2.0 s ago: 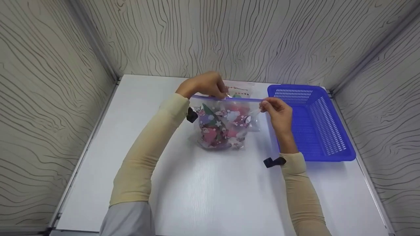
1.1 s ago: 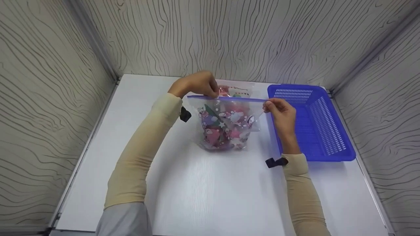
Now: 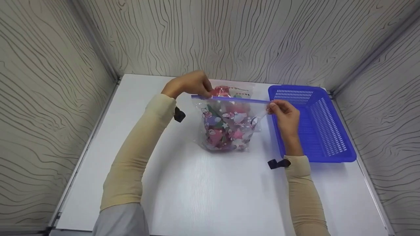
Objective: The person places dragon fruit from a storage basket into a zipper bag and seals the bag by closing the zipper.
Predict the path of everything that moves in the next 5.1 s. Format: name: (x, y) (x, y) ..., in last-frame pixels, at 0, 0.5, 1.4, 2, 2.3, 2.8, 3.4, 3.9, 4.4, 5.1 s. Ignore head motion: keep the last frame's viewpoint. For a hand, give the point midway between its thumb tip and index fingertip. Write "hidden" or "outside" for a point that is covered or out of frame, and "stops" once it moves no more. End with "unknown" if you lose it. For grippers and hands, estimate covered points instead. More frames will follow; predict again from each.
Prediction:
left hand: (217, 101) (213, 101) (206, 101) (205, 100) (206, 99) (205, 99) (213, 125) (216, 132) (216, 131) (220, 135)
right hand: (276, 109) (277, 109) (278, 109) (278, 109) (279, 110) (279, 110) (279, 112) (279, 114) (263, 127) (245, 139)

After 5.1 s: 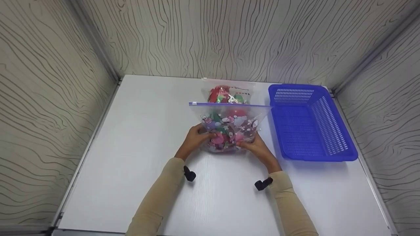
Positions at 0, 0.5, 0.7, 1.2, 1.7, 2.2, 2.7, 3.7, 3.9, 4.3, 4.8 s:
patterned purple-zip bag of dragon fruit: (227, 128) (227, 127) (226, 126) (229, 123) (228, 120) (226, 115) (220, 109) (202, 99) (199, 98) (193, 97) (189, 98)
left hand: (220, 135) (218, 139) (218, 139) (222, 136) (220, 132) (219, 131) (213, 127) (191, 118) (187, 116) (182, 114) (178, 115)
right hand: (246, 139) (243, 141) (241, 141) (243, 140) (245, 138) (246, 132) (241, 129) (220, 118) (217, 117) (211, 116) (207, 117)

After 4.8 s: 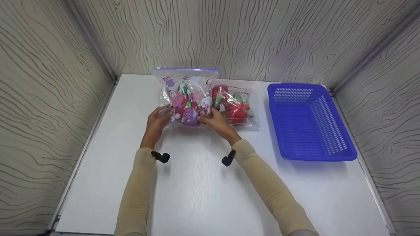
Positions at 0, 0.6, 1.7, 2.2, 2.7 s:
patterned purple-zip bag of dragon fruit: (187, 98) (181, 101) (179, 105) stops
left hand: (176, 115) (171, 117) (166, 119) (164, 120) (163, 119)

